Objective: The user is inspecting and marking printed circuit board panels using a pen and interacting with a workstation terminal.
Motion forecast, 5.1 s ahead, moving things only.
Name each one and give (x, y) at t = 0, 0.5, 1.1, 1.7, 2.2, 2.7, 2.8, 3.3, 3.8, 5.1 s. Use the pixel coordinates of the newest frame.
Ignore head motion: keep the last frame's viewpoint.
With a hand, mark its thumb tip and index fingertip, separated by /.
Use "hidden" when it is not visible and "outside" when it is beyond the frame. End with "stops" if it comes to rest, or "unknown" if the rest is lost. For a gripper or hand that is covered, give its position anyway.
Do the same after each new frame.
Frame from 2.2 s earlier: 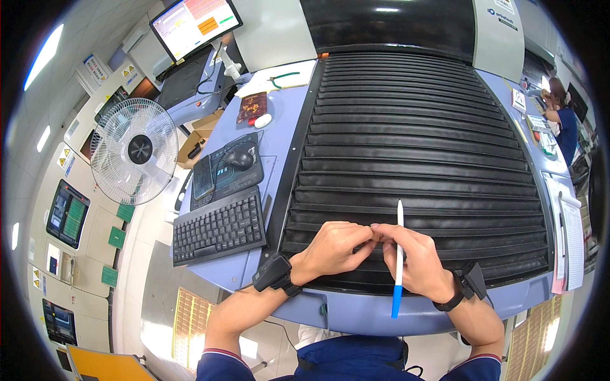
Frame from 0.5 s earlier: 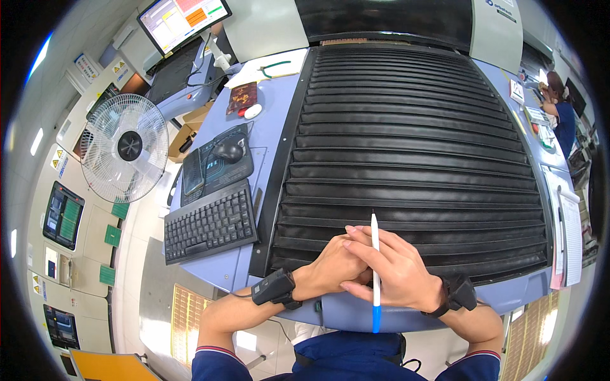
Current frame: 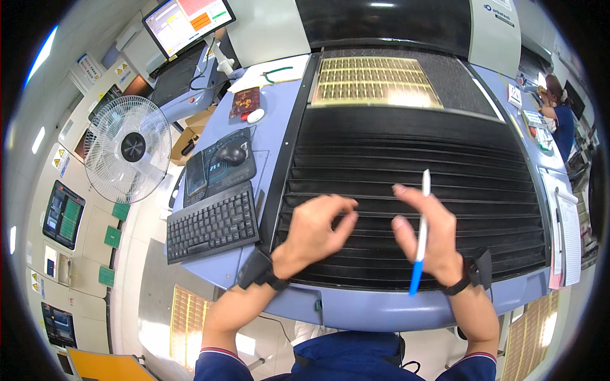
white pen with blue cap: (421, 233) (439, 196) (523, 124) (444, 184) (405, 217) (392, 217) (390, 218) (396, 224) (413, 213) (421, 216)
copper and yellow circuit board panel: (375, 82) (364, 146) (441, 95) (388, 134) (370, 144) (383, 140) (387, 139) (394, 141) stops
left hand: (352, 216)/(349, 210) (326, 190)/(309, 168) (366, 195)/(346, 151) (350, 193)/(336, 178) (337, 205)/(320, 178) (230, 234)/(208, 212) (199, 248)/(177, 234) (294, 225)/(290, 203) (335, 209)/(324, 181) (317, 209)/(302, 185)
right hand: (400, 221)/(404, 194) (421, 190)/(426, 164) (492, 114)/(490, 106) (434, 170)/(438, 154) (383, 220)/(390, 191) (373, 223)/(384, 196) (371, 224)/(382, 196) (383, 225)/(388, 202) (403, 209)/(411, 183) (411, 211)/(421, 190)

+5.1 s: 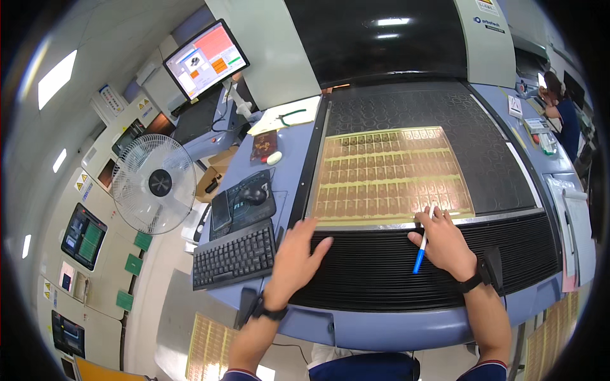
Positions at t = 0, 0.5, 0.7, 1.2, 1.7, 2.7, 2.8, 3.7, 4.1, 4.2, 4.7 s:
white pen with blue cap: (424, 240) (417, 239) (418, 234) (402, 255) (397, 265) (397, 277) (397, 276) (406, 247) (399, 244) (404, 238) (406, 257)
copper and yellow circuit board panel: (391, 176) (387, 172) (386, 172) (380, 115) hidden hidden hidden hidden hidden hidden hidden
left hand: (326, 240)/(313, 220) (225, 284)/(214, 276) (246, 266)/(247, 256) (350, 234)/(360, 223) (354, 249)/(357, 233) (369, 267)/(368, 262) (370, 267)/(369, 261) (389, 242)/(385, 234) (377, 251)/(370, 250) (375, 250)/(369, 249) (362, 262)/(356, 262)
right hand: (414, 236)/(423, 216) (408, 235)/(419, 220) (408, 233)/(417, 218) (390, 249)/(393, 230) (382, 262)/(382, 242) (381, 272)/(382, 260) (383, 272)/(383, 260) (385, 250)/(383, 237) (384, 262)/(381, 250) (386, 258)/(382, 245) (391, 252)/(391, 238)

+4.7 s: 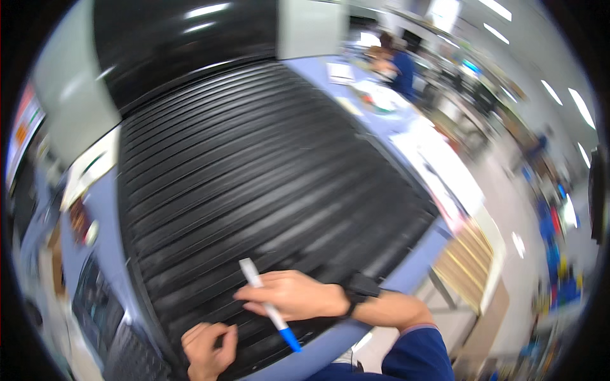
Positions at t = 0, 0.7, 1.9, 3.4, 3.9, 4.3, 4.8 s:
white pen with blue cap: (270, 306) (246, 309) (259, 302) (264, 293) (260, 266) (264, 265) (280, 255)
left hand: (231, 328)/(227, 333) (207, 321)/(201, 319) (203, 311)/(197, 314) (185, 311)/(179, 316) (180, 301)/(175, 307) (184, 313)/(177, 311) (184, 302)/(176, 302)
right hand: (252, 309)/(243, 296) (238, 311)/(243, 303) (242, 304)/(234, 292) (243, 291)/(235, 278) (249, 264)/(237, 245) (259, 261)/(245, 243) (266, 253)/(252, 236)

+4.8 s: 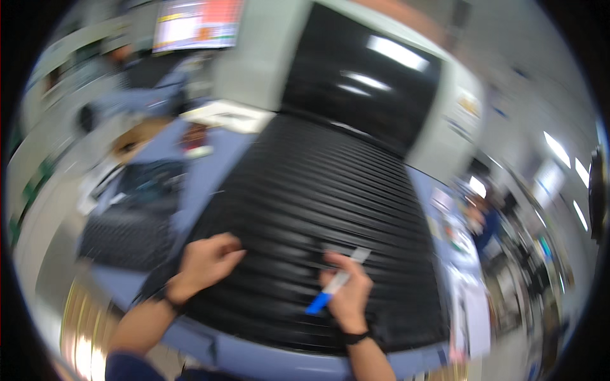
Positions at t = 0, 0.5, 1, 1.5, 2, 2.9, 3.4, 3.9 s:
white pen with blue cap: (337, 282) (349, 280) (363, 271) (344, 278) (310, 340) (335, 367) (363, 360) (366, 359)
copper and yellow circuit board panel: hidden hidden (265, 183) (271, 224) (202, 253) (204, 277) (130, 245) (87, 342)
left hand: (242, 253)/(235, 248) (248, 259)/(244, 254) (239, 243)/(232, 227) (240, 255)/(230, 230) (215, 309)/(201, 276) (124, 318)/(119, 297) (72, 322)/(70, 308) (111, 372)/(111, 377)
right hand: (329, 274)/(332, 256) (329, 271)/(336, 252) (352, 265)/(358, 245) (328, 271)/(340, 255) (294, 335)/(311, 306) (306, 355)/(307, 353) (343, 352)/(341, 349) (358, 355)/(352, 353)

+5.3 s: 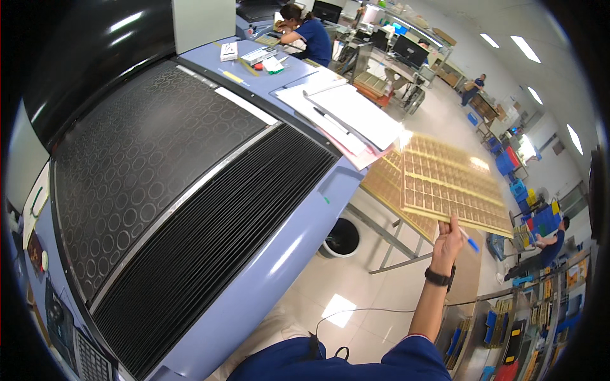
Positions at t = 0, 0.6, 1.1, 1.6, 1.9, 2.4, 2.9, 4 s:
white pen with blue cap: (466, 237) (381, 260) (329, 255) (344, 227) (291, 261) (122, 202) (143, 234) (151, 277)
copper and yellow circuit board panel: (453, 186) (306, 85) (181, 100) (175, 145) (160, 256) (55, 162) (88, 209) (84, 219)
right hand: (453, 218)/(454, 214) (353, 220)/(347, 208) (279, 231)/(268, 217) (307, 220)/(285, 195) (252, 270)/(227, 250) (106, 215)/(100, 162) (130, 249)/(129, 219) (143, 291)/(130, 256)

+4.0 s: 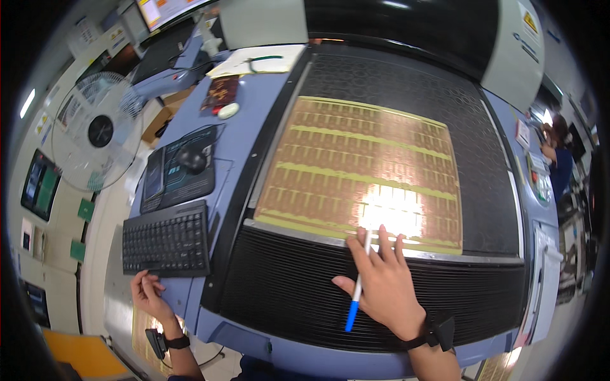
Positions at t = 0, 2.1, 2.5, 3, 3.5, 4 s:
white pen with blue cap: (359, 281) (402, 295) (400, 294) (398, 293) (399, 290) (397, 301)
left hand: (142, 278)/(145, 271) (323, 314)/(333, 306) (324, 310)/(331, 302) (324, 314)/(330, 309) (327, 323)/(331, 317) (326, 322)/(331, 318)
right hand: (336, 279)/(356, 239) (379, 281)/(357, 259) (377, 280)/(355, 255) (377, 281)/(354, 258) (378, 279)/(351, 260) (370, 297)/(348, 264)

